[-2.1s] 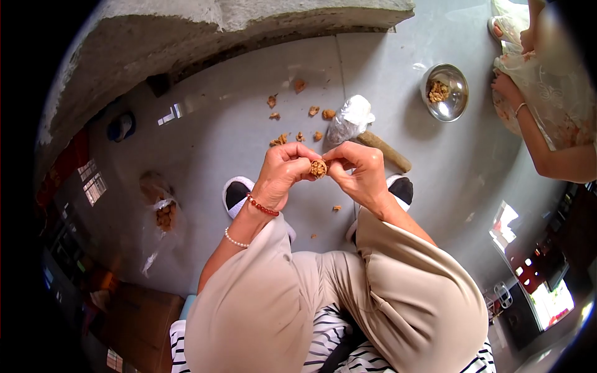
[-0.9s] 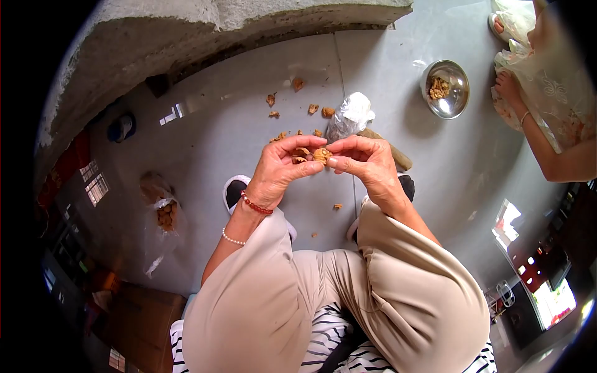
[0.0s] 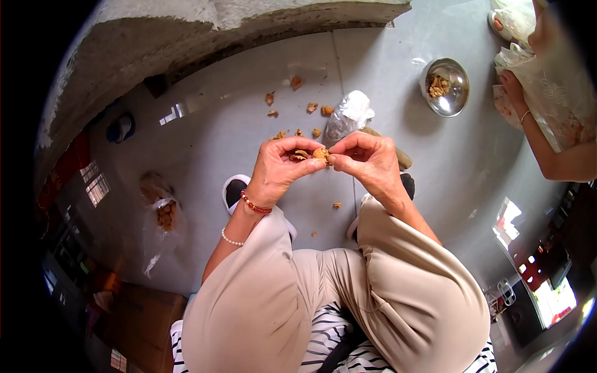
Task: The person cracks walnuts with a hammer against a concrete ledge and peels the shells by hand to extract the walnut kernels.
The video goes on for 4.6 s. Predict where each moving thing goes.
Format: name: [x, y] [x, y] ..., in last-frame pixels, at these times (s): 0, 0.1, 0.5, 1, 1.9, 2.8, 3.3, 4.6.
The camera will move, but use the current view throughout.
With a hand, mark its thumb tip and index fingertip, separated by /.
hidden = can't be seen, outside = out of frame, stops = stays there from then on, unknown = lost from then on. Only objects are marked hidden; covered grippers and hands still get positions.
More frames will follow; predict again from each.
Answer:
left hand: [319, 163]/[321, 146] [314, 154]/[322, 145] [313, 151]/[321, 148] [312, 161]/[320, 151] [307, 152]/[313, 152] [308, 162]/[316, 154] [308, 161]/[310, 159] [309, 160]/[309, 159]
right hand: [333, 158]/[333, 152] [332, 158]/[332, 146] [323, 168]/[323, 146] [321, 169]/[326, 152] [314, 165]/[316, 152] [313, 173]/[315, 153] [306, 171]/[306, 154] [312, 171]/[313, 163]

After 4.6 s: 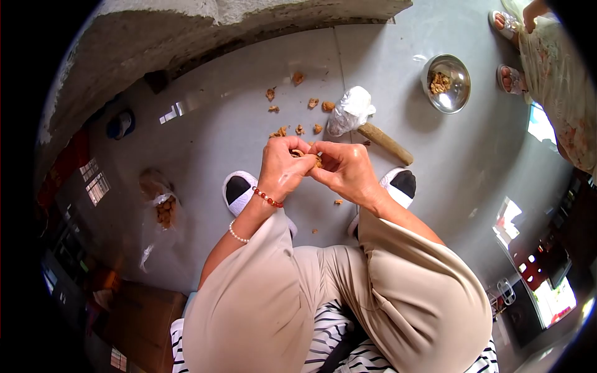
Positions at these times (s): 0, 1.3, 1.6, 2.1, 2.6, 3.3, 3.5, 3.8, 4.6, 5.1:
left hand: [310, 155]/[310, 155] [311, 149]/[320, 147] [313, 151]/[321, 146] [314, 155]/[319, 142] [315, 155]/[318, 149] [313, 155]/[317, 148] [314, 156]/[317, 149] [315, 157]/[314, 150] [314, 154]/[315, 155] [310, 150]/[312, 150]
right hand: [313, 166]/[314, 158] [322, 161]/[323, 146] [325, 160]/[325, 144] [322, 158]/[325, 141] [321, 163]/[325, 150] [321, 164]/[325, 150] [318, 166]/[326, 147] [322, 165]/[326, 149] [317, 164]/[326, 155] [314, 162]/[323, 152]

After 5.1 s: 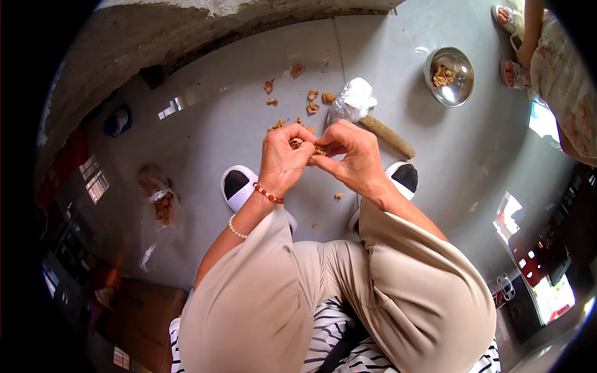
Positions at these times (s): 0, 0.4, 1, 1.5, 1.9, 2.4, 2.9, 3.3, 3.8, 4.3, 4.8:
cracked walnut with exposed kernel: [318, 150] [325, 139] [328, 140] [327, 138] [328, 137] [337, 134] [340, 134] [332, 135] [327, 142] [329, 147] [333, 144]
left hand: [309, 143]/[312, 143] [311, 137]/[316, 131] [314, 140]/[319, 132] [310, 139]/[316, 129] [313, 138]/[319, 128] [310, 136]/[316, 127] [306, 133]/[305, 112] [314, 140]/[319, 135] [315, 145]/[315, 140] [315, 149]/[316, 144] [312, 144]/[311, 142]
right hand: [313, 156]/[323, 146] [325, 148]/[327, 129] [341, 133]/[332, 122] [430, 100]/[418, 94] [389, 115]/[398, 89] [335, 145]/[334, 127] [341, 147]/[334, 123] [333, 149]/[330, 125] [325, 153]/[328, 132] [326, 157]/[328, 140] [336, 155]/[334, 137]

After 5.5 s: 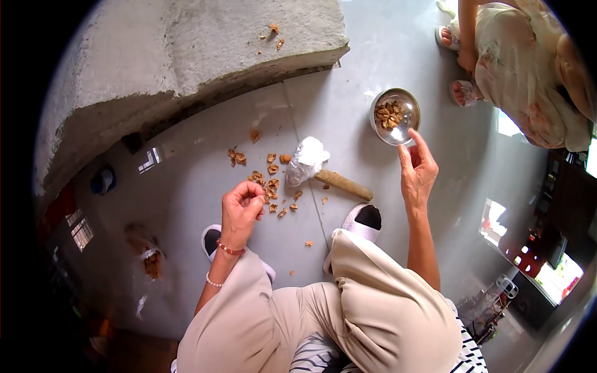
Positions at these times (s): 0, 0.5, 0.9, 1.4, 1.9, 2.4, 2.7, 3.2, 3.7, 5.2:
wooden-handled hammer with plastic-wrapped head: [321, 172] [317, 171] [317, 171] [373, 180] [381, 178] stops
walnut shell fragments: [271, 183] [271, 183] [271, 183] [264, 178] [264, 176] [264, 176] [264, 176] [250, 188] [262, 197] [262, 197]
left hand: [260, 196]/[262, 197] [242, 190]/[244, 182] [219, 172]/[220, 150] [233, 137]/[244, 115] [258, 212]/[262, 203] [292, 279]/[298, 272] [278, 237]/[281, 229] [221, 222]/[220, 224] [101, 291]/[104, 279] [160, 269]/[148, 265]
right hand: [398, 147]/[406, 134] [337, 185]/[340, 174] [329, 190]/[331, 173] [379, 197]/[385, 185] [341, 215]/[341, 204] [298, 242]/[293, 239] [301, 202]/[298, 187] [256, 205]/[248, 170] [261, 55]/[254, 24] [387, 201]/[394, 185]

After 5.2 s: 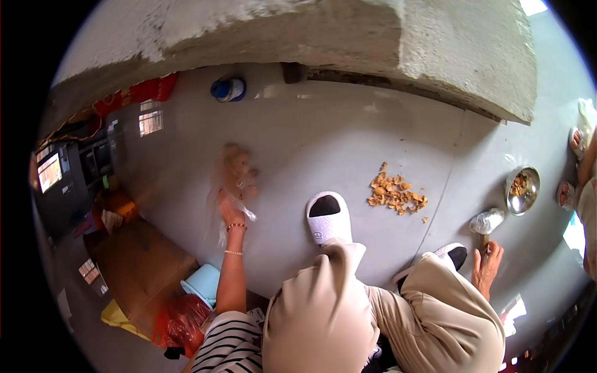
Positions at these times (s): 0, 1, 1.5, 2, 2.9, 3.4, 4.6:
wooden-handled hammer with plastic-wrapped head: [486, 230] [529, 135] [523, 95] [511, 93] [528, 112] [532, 98] [518, 99]
left hand: [236, 198]/[224, 188] [468, 87]/[469, 66] [470, 80]/[468, 65] [470, 76]/[468, 61] [473, 77]/[487, 67] [469, 80]/[465, 63] [467, 82]/[466, 65]
right hand: [479, 252]/[490, 242] [523, 153]/[521, 147] [518, 113]/[519, 114] [508, 105]/[513, 110] [523, 126]/[517, 132] [522, 116]/[519, 118] [508, 113]/[512, 121]

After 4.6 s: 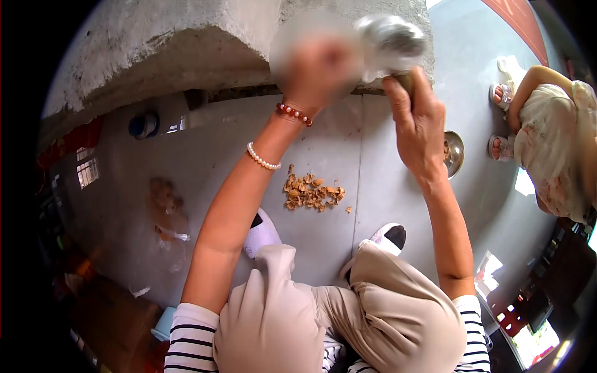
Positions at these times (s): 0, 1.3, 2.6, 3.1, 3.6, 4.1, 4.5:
wooden-handled hammer with plastic-wrapped head: [396, 63] [396, 66] [386, 71] [369, 69] [365, 68] [404, 130] [395, 182]
whole walnut: hidden [343, 56] [339, 57] [339, 57] [339, 58] [339, 58] [326, 160]
left hand: [347, 66]/[341, 50] [347, 67]/[340, 52] [343, 64]/[343, 46] [339, 65]/[338, 53] [333, 64]/[331, 57] [340, 69]/[340, 54] [323, 171]/[328, 151]
right hand: [384, 79]/[395, 87] [384, 81]/[394, 90] [381, 85]/[391, 95] [365, 85]/[384, 91] [363, 86]/[385, 92] [394, 144]/[406, 140] [394, 189]/[405, 181]

